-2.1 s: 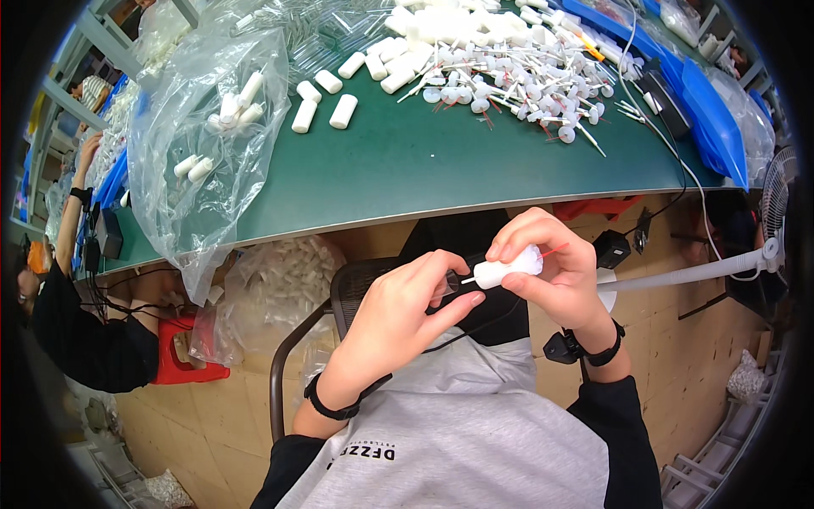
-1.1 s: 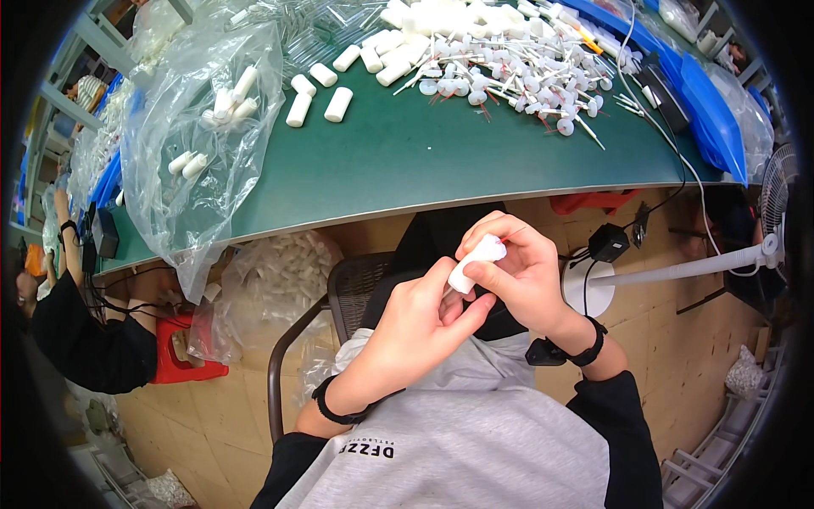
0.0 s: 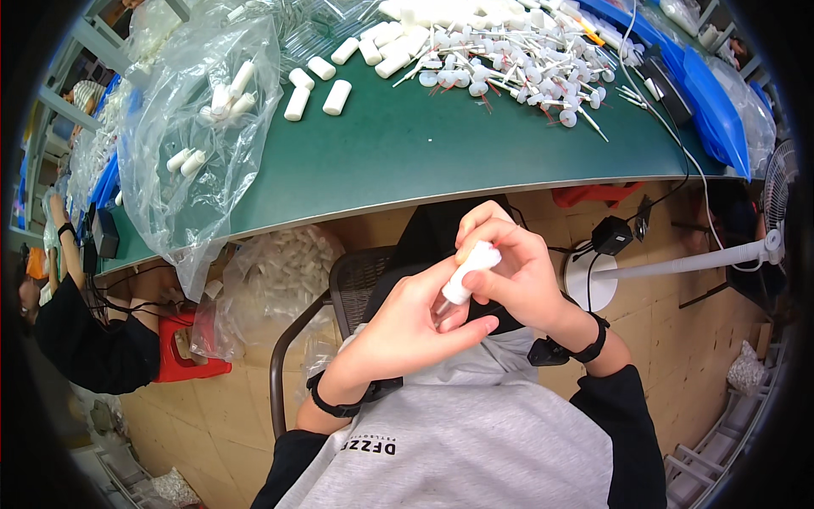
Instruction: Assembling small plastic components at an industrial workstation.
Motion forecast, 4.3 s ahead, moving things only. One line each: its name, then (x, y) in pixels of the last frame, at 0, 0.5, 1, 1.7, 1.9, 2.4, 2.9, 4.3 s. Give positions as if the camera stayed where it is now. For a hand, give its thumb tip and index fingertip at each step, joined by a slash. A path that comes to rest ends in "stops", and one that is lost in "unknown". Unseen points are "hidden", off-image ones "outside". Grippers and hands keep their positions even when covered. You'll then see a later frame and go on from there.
white foam cylinder with wired cap: (471, 272) (467, 262) (461, 272) (445, 278) (439, 282) (426, 272) (442, 231) (432, 228)
clear plastic tube: (444, 305) (456, 299) (457, 303) (441, 295) (437, 295) (423, 287) (442, 241) (429, 232)
left hand: (489, 321)/(487, 273) (465, 285)/(486, 264) (446, 263)/(488, 251) (434, 249)/(481, 261) (427, 248)/(469, 244) (437, 249)/(448, 252) (452, 231)/(466, 217) (438, 225)/(452, 247)
right hand: (460, 284)/(459, 260) (492, 255)/(474, 218) (479, 270)/(470, 241) (461, 275)/(454, 248) (458, 285)/(449, 257) (491, 241)/(484, 208) (469, 234)/(464, 218) (400, 232)/(399, 230)

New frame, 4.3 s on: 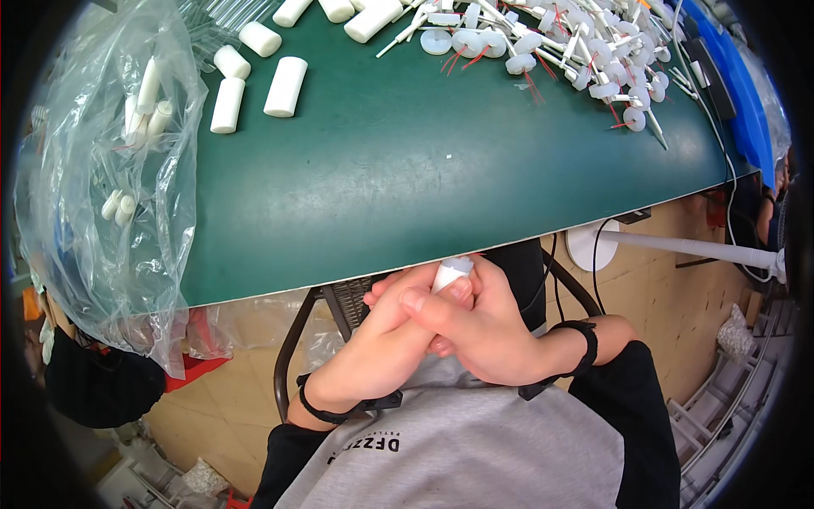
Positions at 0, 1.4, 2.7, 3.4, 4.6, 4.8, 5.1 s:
white foam cylinder with wired cap: (450, 276) (444, 297) (451, 278) (459, 278) (426, 304) (429, 302) (430, 291)
clear plastic tube: (446, 282) (444, 308) (456, 284) (468, 281) (429, 313) (432, 310) (433, 300)
left hand: (460, 278)/(477, 298) (461, 314)/(475, 291) (445, 286)/(473, 283) (463, 290)/(487, 273) (414, 318)/(446, 288) (408, 308)/(458, 287) (421, 308)/(459, 292)
right hand: (409, 296)/(402, 270) (410, 349)/(406, 274) (430, 310)/(434, 273) (444, 312)/(459, 282) (417, 359)/(394, 275) (413, 356)/(395, 285) (403, 338)/(392, 289)

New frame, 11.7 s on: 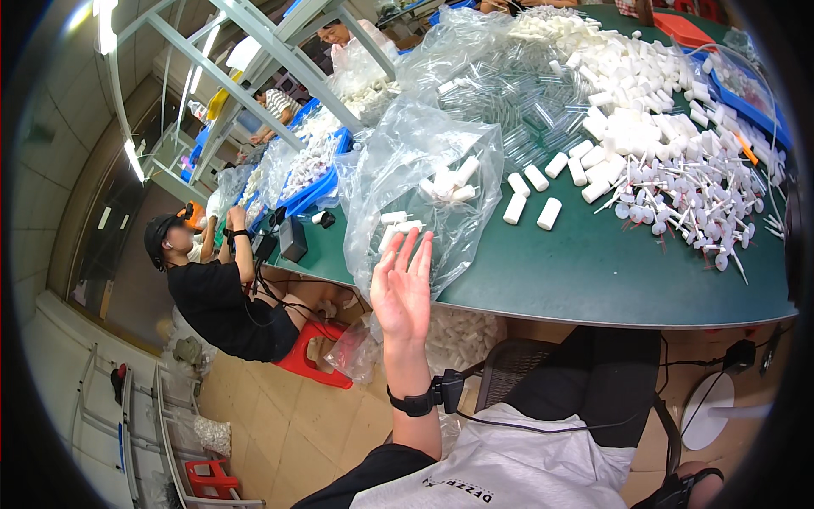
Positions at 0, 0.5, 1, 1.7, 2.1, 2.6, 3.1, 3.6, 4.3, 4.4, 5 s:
white foam cylinder: hidden hidden hidden hidden hidden hidden hidden hidden (686, 202) (685, 244) (662, 351)
white stem with round cap and red wires: hidden hidden hidden hidden hidden hidden (695, 80) (708, 123) (719, 235) (719, 276) (697, 382)
left hand: (388, 255)/(404, 234) (391, 257)/(405, 231) (319, 393)/(356, 257) (263, 507)/(210, 441) (511, 279)/(478, 220) (556, 263)/(528, 222) (561, 267)/(539, 228) (486, 339)/(462, 286) (324, 507)/(335, 461) outside/(360, 463) outside

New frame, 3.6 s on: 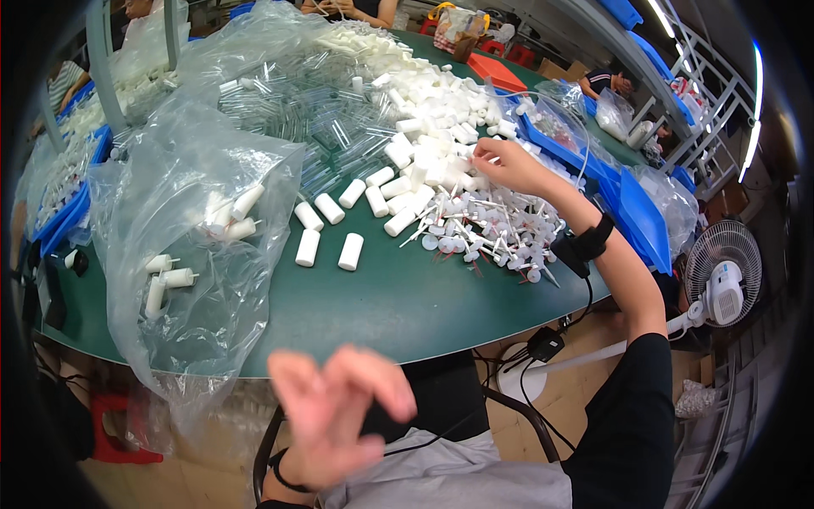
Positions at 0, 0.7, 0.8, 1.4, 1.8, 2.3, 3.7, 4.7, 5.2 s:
white foam cylinder: hidden (530, 242) (531, 278) (526, 368) (490, 402) (445, 419) (470, 406) (474, 403) (474, 398)
white stem with round cap and red wires: (538, 164) (564, 266) (568, 298) (567, 376) (531, 394) (520, 403) (495, 414) (483, 393) (485, 389)
right hand: (472, 162)/(474, 159) (574, 256)/(557, 253) (577, 292)/(564, 288) (574, 368)/(557, 373) (539, 389)/(524, 391) (529, 406)/(532, 400) (491, 420)/(488, 399) (486, 395)/(478, 377) (487, 396)/(480, 376)

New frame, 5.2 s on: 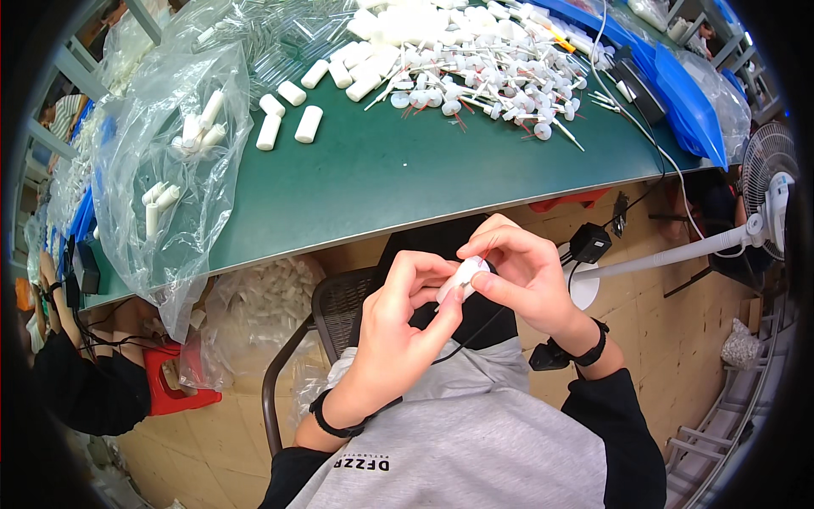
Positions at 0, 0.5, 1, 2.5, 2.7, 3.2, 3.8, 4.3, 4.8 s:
white foam cylinder: (458, 284) (454, 280) (455, 278) (328, 15) (314, 26) (379, 220) (492, 287) (504, 300) (485, 320)
white stem with round cap and red wires: (471, 271) (466, 269) (473, 268) (320, 6) (308, 20) (389, 212) (523, 281) (538, 291) (521, 316)
clear plastic tube: hidden hidden hidden hidden hidden (305, 206) (412, 295) (420, 312) (438, 330)
left hand: (457, 293)/(447, 266) (460, 292)/(447, 265) (462, 290)/(450, 272) (362, 234)/(370, 225) (362, 234)/(370, 225) (302, 229)/(350, 198) (403, 287)/(418, 245) (440, 316)/(442, 272) (465, 338)/(464, 302)
right hand: (475, 281)/(462, 252) (480, 272)/(466, 246) (466, 293)/(456, 256) (311, 22)/(315, 18) (300, 36)/(306, 31) (370, 254)/(341, 225) (489, 329)/(477, 277) (494, 330)/(503, 290) (482, 344)/(485, 316)

